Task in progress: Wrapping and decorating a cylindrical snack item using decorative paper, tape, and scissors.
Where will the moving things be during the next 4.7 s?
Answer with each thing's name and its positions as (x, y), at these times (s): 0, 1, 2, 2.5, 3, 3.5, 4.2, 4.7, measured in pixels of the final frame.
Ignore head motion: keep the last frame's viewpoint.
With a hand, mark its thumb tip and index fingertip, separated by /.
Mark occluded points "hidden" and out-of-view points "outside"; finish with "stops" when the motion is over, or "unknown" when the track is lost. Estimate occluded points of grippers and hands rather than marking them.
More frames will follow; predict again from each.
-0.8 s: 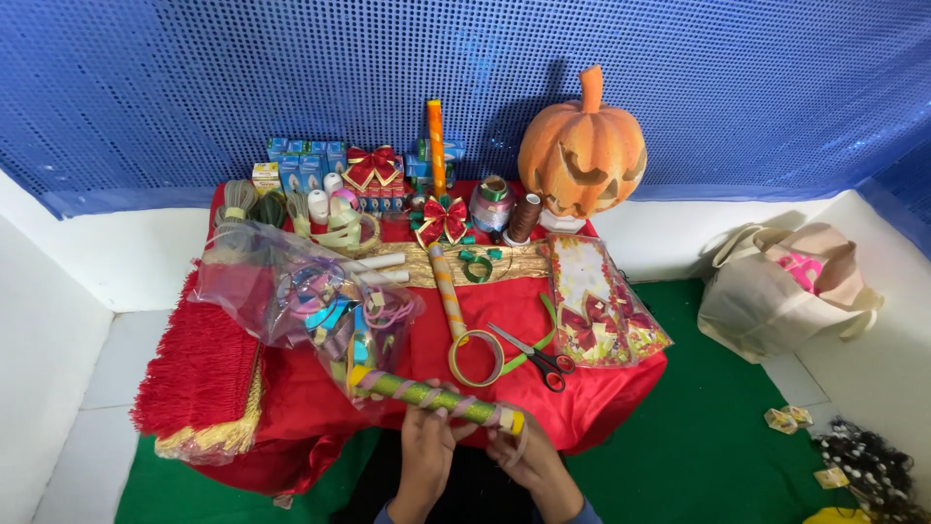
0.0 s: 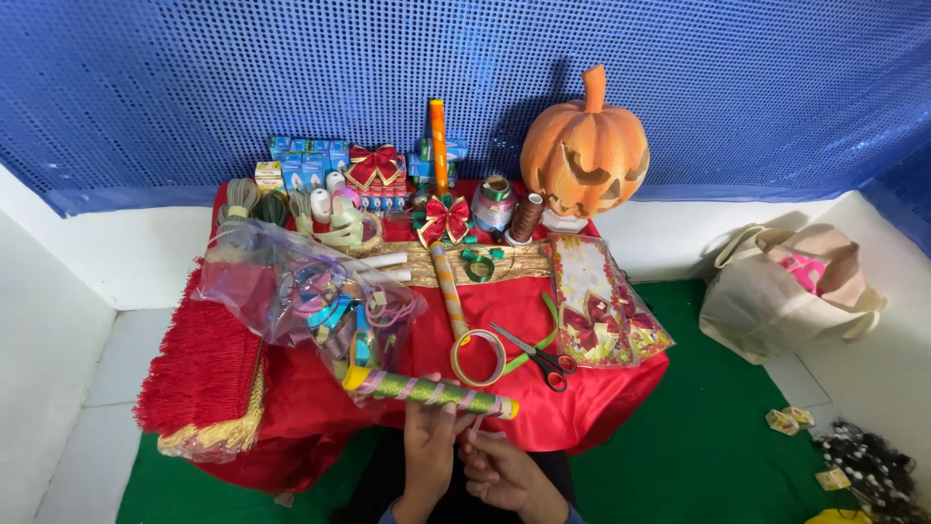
left hand: (452, 409)/(439, 377) (450, 412)/(436, 379) (465, 423)/(451, 389) (452, 409)/(436, 378) (455, 412)/(438, 378) (459, 418)/(442, 382) stops
right hand: (475, 432)/(471, 447) (506, 421)/(507, 391) (505, 421)/(497, 404) (518, 414)/(519, 390) (501, 424)/(500, 406) (505, 426)/(501, 403) (495, 437)/(505, 401) (488, 435)/(505, 408)

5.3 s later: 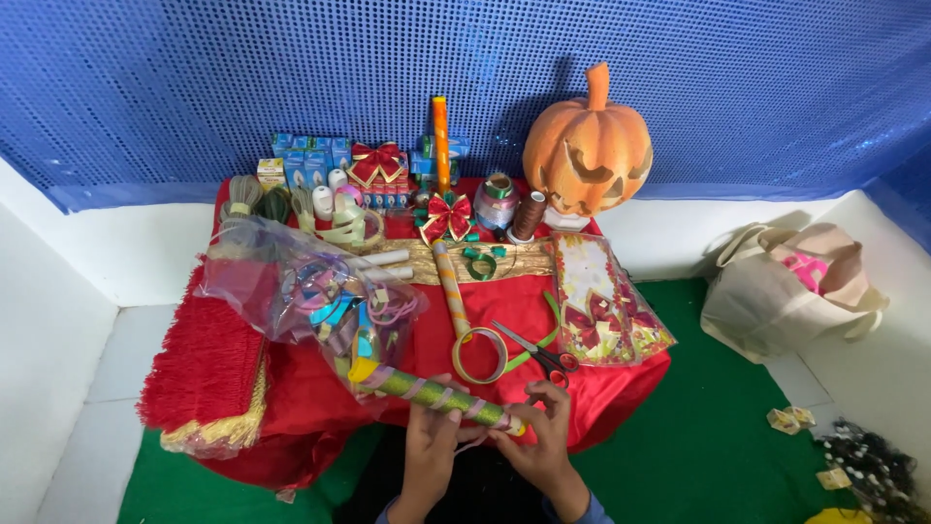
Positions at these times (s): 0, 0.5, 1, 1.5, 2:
left hand: (458, 415)/(447, 377) (445, 400)/(432, 368) (445, 402)/(435, 373) (448, 405)/(433, 372) (454, 406)/(438, 375)
right hand: (491, 428)/(508, 406) (504, 430)/(509, 419) (484, 430)/(488, 425) (486, 432)/(491, 431) (498, 426)/(499, 421)

